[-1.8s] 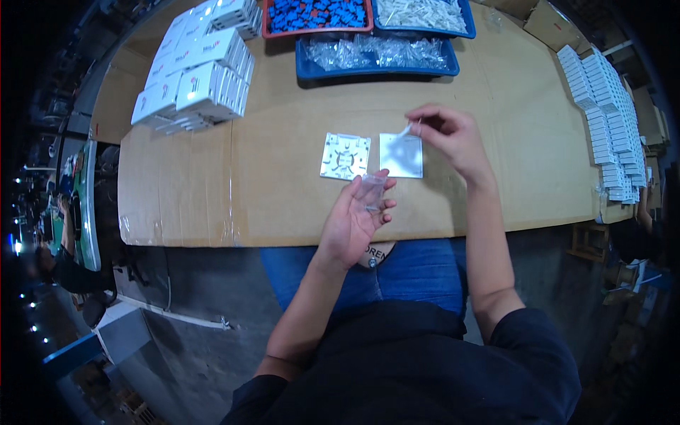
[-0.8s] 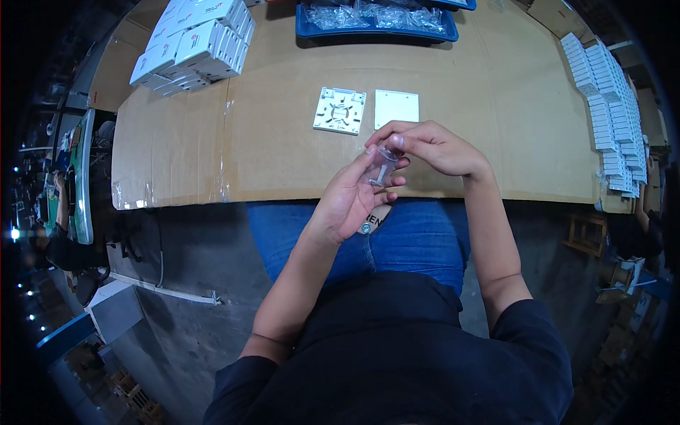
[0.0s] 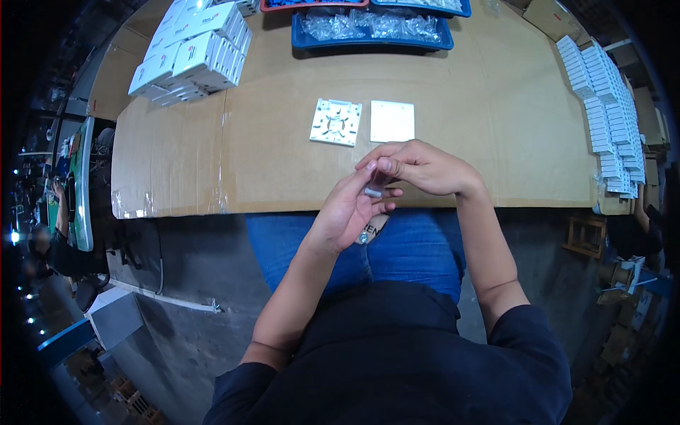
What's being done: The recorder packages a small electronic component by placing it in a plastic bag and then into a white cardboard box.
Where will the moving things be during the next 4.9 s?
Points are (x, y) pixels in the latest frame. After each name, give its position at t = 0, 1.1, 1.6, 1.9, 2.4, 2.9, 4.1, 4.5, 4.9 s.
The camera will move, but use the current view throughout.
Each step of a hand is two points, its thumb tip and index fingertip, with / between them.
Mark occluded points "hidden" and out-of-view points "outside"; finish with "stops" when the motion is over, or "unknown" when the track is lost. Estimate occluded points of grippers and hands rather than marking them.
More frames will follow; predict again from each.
small clear plastic bag: (376, 184) (363, 179) (367, 176) (362, 176) (370, 157) (382, 172) (378, 175) (370, 171) (363, 186)
white plastic wall plug: (373, 192) (360, 190) (365, 185) (361, 186) (367, 169) (378, 184) (376, 185) (367, 182) (360, 196)
small metal screw: hidden hidden hidden outside (409, 105) (386, 151) hidden hidden hidden
left hand: (365, 161)/(390, 162) (349, 161)/(381, 165) (354, 158)/(385, 164) (350, 160)/(382, 163) (352, 143)/(383, 142) (367, 154)/(396, 157) (364, 162)/(390, 161) (354, 157)/(384, 158) (349, 174)/(378, 172)
right hand: (380, 163)/(367, 172) outside outside outside (418, 103)/(416, 94) (399, 151)/(394, 145) (399, 147)/(387, 148) (454, 0)/outside outside

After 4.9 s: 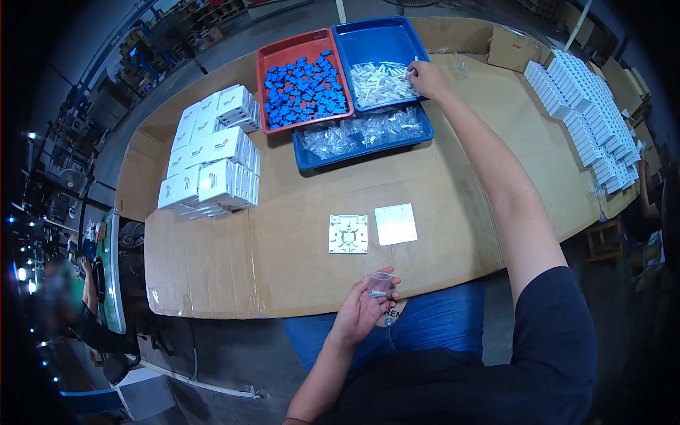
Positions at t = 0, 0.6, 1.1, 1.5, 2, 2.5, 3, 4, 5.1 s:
small clear plastic bag: (379, 285) (373, 282) (374, 265) (379, 265) (382, 275) (384, 271) (374, 262) (374, 286) (389, 272)
white plastic wall plug: (378, 293) (372, 289) (374, 276) (378, 278) hidden hidden hidden hidden hidden
white plastic wall plug: (411, 72) (435, 93) (397, 239) (385, 252) (385, 280) hidden hidden hidden hidden
thin clear splice sleeve: hidden hidden hidden hidden hidden hidden hidden (389, 53) (399, 252)
left hand: (366, 277)/(390, 269) (357, 275)/(382, 263) (358, 256)/(385, 247) (361, 257)/(387, 250) (369, 263)/(391, 256) (374, 263)/(394, 256) (361, 254)/(383, 245) (359, 280)/(384, 264) (369, 264)/(397, 253)
right hand: (409, 77)/(411, 71) (445, 98)/(439, 93) (406, 234)/(405, 227) (394, 248)/(388, 241) (391, 268)/(383, 268) (390, 267)/(383, 268) (395, 185)/(389, 185) (400, 69)/(394, 64) (416, 242)/(413, 237)

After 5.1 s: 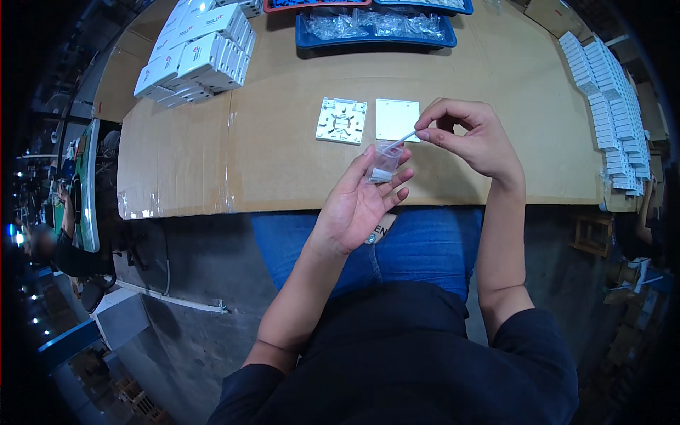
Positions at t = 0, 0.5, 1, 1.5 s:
small clear plastic bag: (384, 165) (391, 160) (395, 166) (398, 181)
left hand: (362, 149)/(397, 146) (375, 143)/(400, 142) (395, 164)/(412, 162) (383, 174)/(378, 161)
right hand: (424, 133)/(420, 127) (404, 150)/(402, 147) (413, 164)/(414, 152) (406, 166)/(407, 135)

